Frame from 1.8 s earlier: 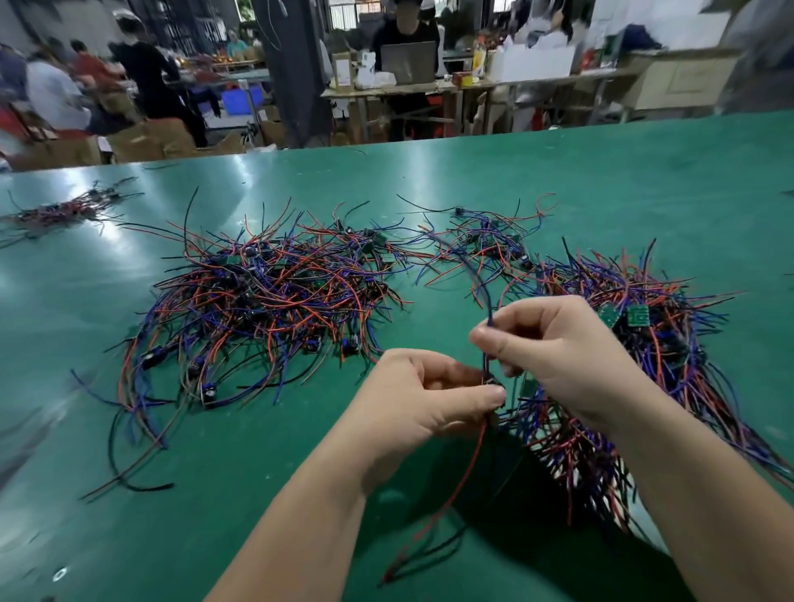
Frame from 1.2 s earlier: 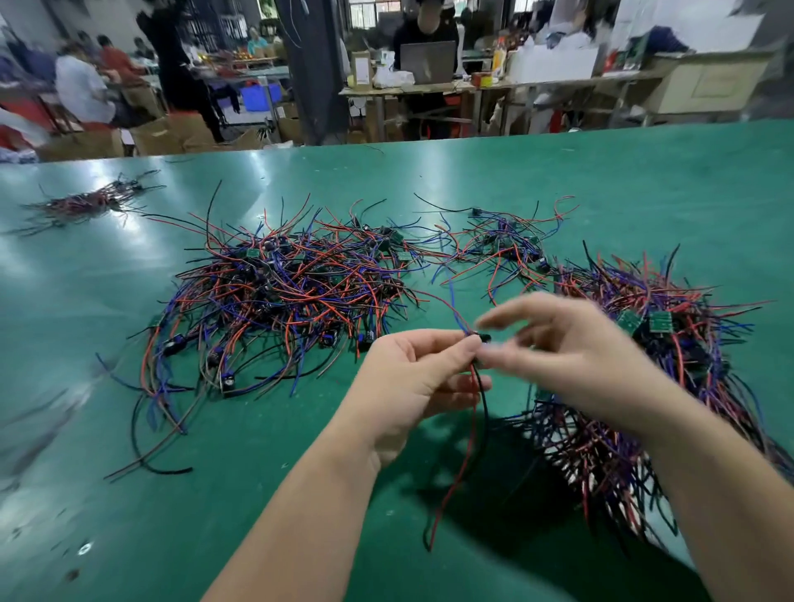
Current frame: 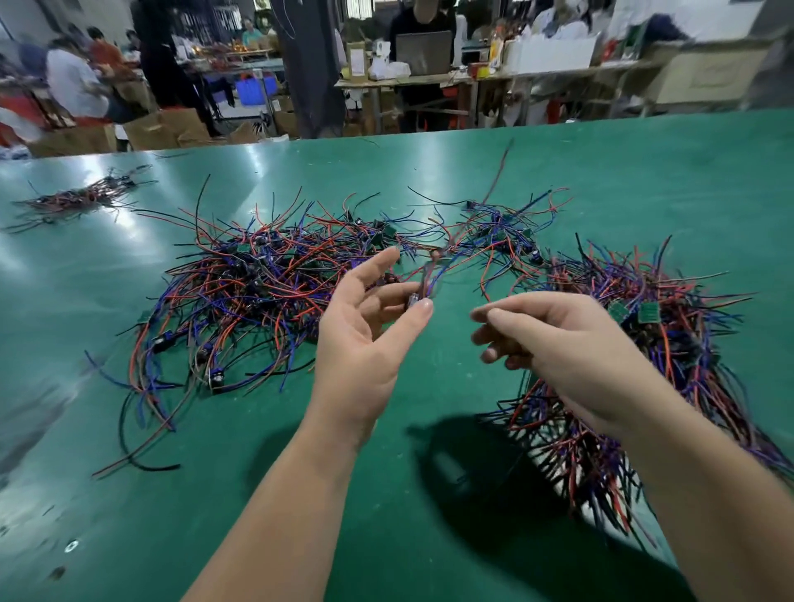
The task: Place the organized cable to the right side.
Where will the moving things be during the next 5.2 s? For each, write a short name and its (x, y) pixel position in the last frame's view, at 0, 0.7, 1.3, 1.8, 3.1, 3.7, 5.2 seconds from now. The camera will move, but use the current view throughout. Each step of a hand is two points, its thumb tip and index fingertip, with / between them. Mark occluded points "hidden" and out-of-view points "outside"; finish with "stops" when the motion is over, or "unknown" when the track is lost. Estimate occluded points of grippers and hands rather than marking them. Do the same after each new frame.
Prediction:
wired module with colored leads: (418, 298) (458, 326) (498, 320) (516, 297) (473, 336) (463, 359) (504, 333)
left hand: (427, 304)/(405, 254) (431, 300)/(460, 296) (491, 361)/(502, 349) (440, 326)/(453, 334) (380, 284)/(406, 287) (464, 342)/(474, 354) (488, 351)/(495, 336)
right hand: (485, 317)/(470, 320) (489, 299)/(488, 319) (530, 270)/(516, 272) (565, 244)/(551, 248) (485, 316)/(453, 326) (459, 328)/(451, 347) (505, 308)/(495, 319)

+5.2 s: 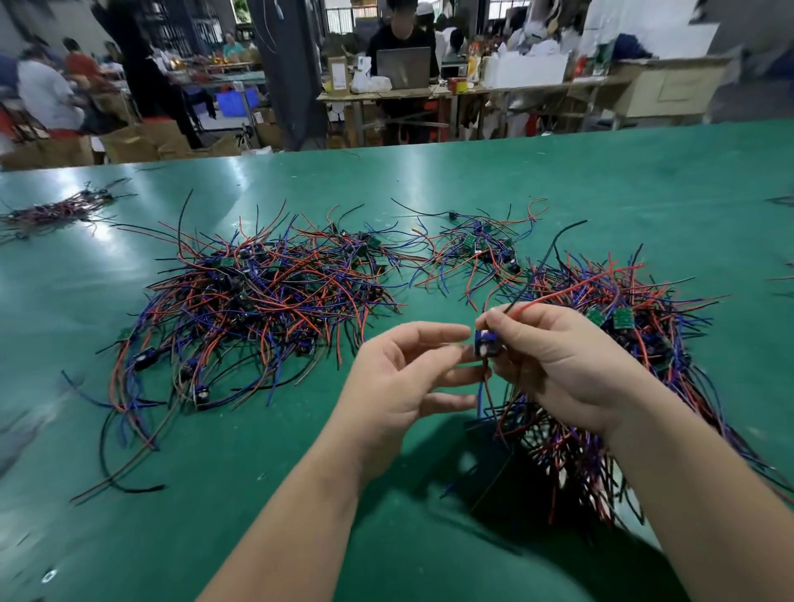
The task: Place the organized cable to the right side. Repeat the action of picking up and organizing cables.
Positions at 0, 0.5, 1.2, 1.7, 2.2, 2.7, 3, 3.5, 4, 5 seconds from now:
wired module with colored leads: (488, 343) (473, 382) (565, 261) hidden hidden hidden hidden hidden hidden hidden
wired module with colored leads: hidden hidden hidden (310, 325) (429, 321) (416, 291) (390, 300) (455, 383) (467, 400) hidden
left hand: (473, 360)/(479, 345) (472, 400)/(474, 390) (332, 308)/(328, 281) (301, 321)/(308, 320) (470, 434)/(479, 426) (400, 304)/(427, 296) (378, 303)/(402, 280) (457, 375)/(458, 369) (477, 389)/(482, 383) (374, 297)/(350, 301)
right hand: (488, 318)/(478, 329) (629, 233)/(608, 236) (535, 273)/(552, 239) (512, 311)/(511, 272) (464, 349)/(451, 322) (439, 401)/(420, 366) (426, 414)/(421, 389) (455, 372)/(433, 351) (464, 432)/(431, 379) (571, 267)/(552, 266)

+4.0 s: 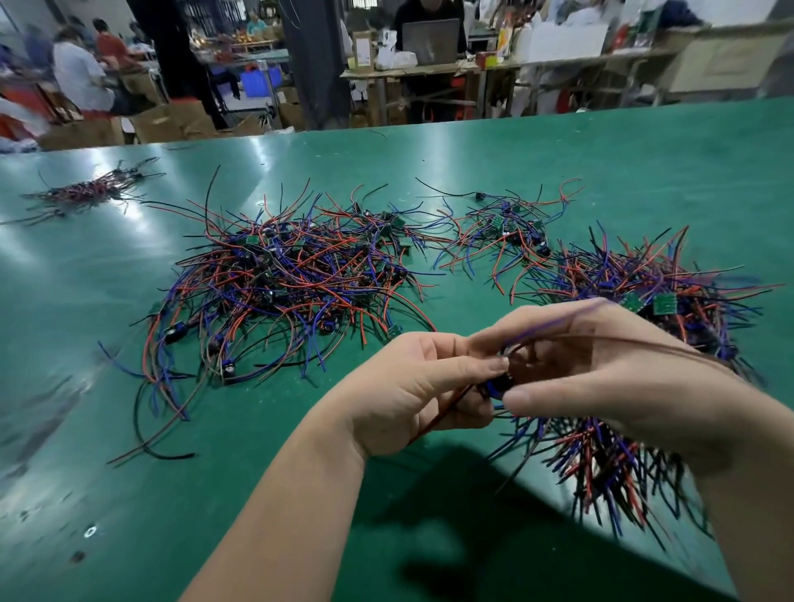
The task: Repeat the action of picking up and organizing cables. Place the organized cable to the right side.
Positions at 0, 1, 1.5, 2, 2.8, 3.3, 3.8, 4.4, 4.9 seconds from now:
wired module with colored leads: hidden (396, 277) (537, 316) (520, 346) (541, 326) (632, 304) hidden hidden hidden
wired module with colored leads: hidden hidden hidden hidden hidden (389, 341) (418, 285) (501, 213) hidden
left hand: (508, 371)/(512, 366) (401, 275)/(377, 278) (487, 324)/(497, 312) (532, 351)/(531, 348) (498, 323)/(521, 346) (397, 328)/(393, 317) (416, 291)/(426, 267) (400, 319)/(407, 317) (399, 326)/(411, 327)
right hand: (495, 415)/(461, 359) (618, 244)/(597, 243) (543, 289)/(519, 302) (525, 317)/(527, 323) (544, 328)/(530, 305) (633, 255)/(628, 239) (565, 282)/(551, 275) (534, 163)/(517, 159) (427, 289)/(429, 285)

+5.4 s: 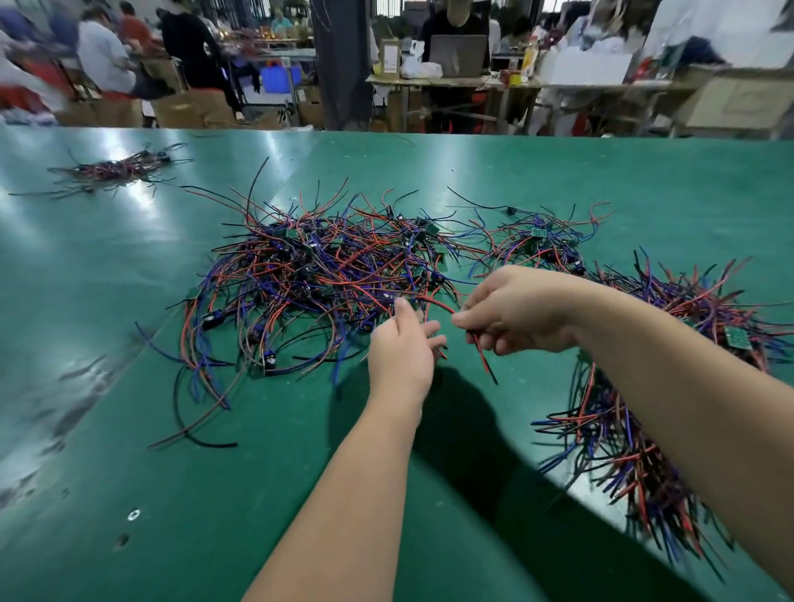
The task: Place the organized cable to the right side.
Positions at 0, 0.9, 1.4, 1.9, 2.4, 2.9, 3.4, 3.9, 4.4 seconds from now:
wired module with colored leads: (416, 305) (456, 350) (500, 374) (534, 356) (574, 373) (575, 431) (569, 340) (568, 384) (521, 371)
left hand: (398, 295)/(430, 316) (456, 280)/(479, 301) (578, 412)/(502, 272) (557, 345)/(558, 354) (583, 398)/(575, 396) (601, 427)/(634, 409) (588, 383)/(555, 340) (590, 406)/(565, 399) (541, 335)/(531, 368)
right hand: (450, 322)/(462, 330) (478, 410)/(494, 433) (511, 361)/(504, 362) (582, 311)/(570, 289) (593, 319)/(574, 321) (675, 255)/(630, 254) (589, 306)/(566, 310) (610, 300)/(608, 307) (506, 373)/(506, 315)

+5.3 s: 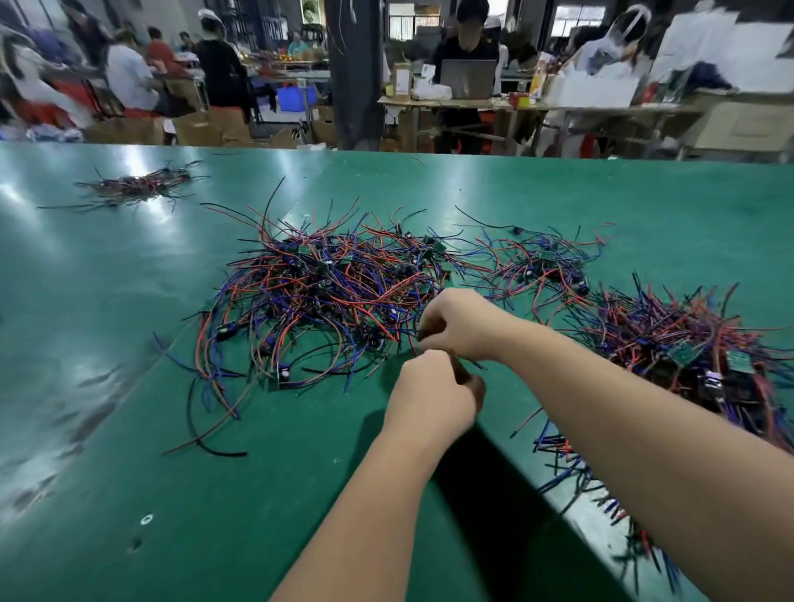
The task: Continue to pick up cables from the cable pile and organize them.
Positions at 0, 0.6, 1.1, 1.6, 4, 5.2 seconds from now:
wired module with colored leads: (419, 340) (475, 322) (566, 396) (556, 372) hidden hidden
wired module with colored leads: hidden hidden hidden hidden (405, 321) (559, 288)
left hand: (468, 374)/(454, 389) (459, 293)/(485, 286) (573, 402)/(542, 362) (561, 362)/(551, 358) (481, 389)/(492, 395) (485, 382)/(460, 387)
right hand: (424, 344)/(422, 341) (491, 393)/(504, 421) (554, 364)/(549, 374) (584, 337)/(580, 305) (411, 308)/(409, 313) (504, 398)/(507, 417)

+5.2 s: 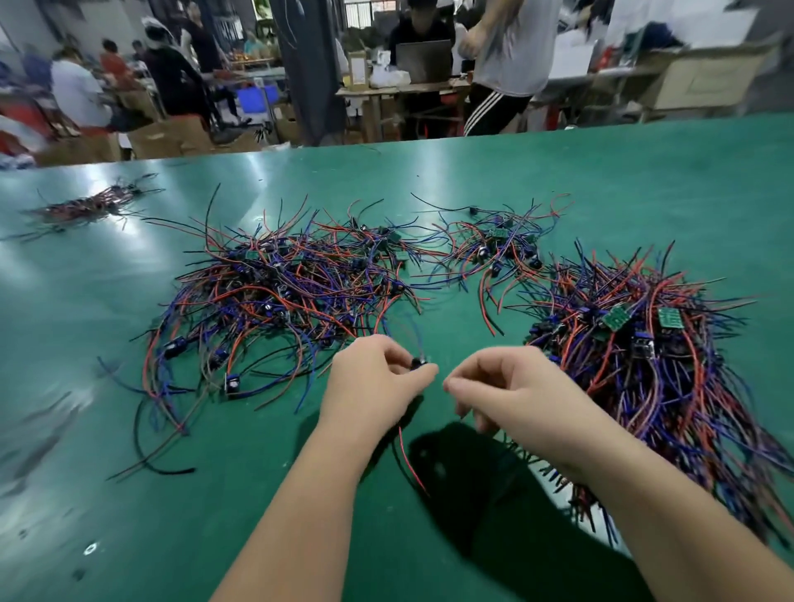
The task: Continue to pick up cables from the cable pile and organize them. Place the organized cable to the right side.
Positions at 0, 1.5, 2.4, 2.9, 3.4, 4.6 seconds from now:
wired module with colored leads: (418, 365) (414, 303) (497, 383) (451, 353) (451, 320) hidden
left hand: (434, 366)/(410, 374) (439, 318)/(399, 313) (509, 379)/(507, 378) (464, 329)/(471, 343) (450, 309)/(455, 329) (398, 313)/(420, 310)
right hand: (445, 379)/(449, 398) (458, 374)/(445, 351) (528, 296)/(528, 293) (733, 257)/(725, 258) (445, 337)/(443, 309) (425, 272)/(415, 256)

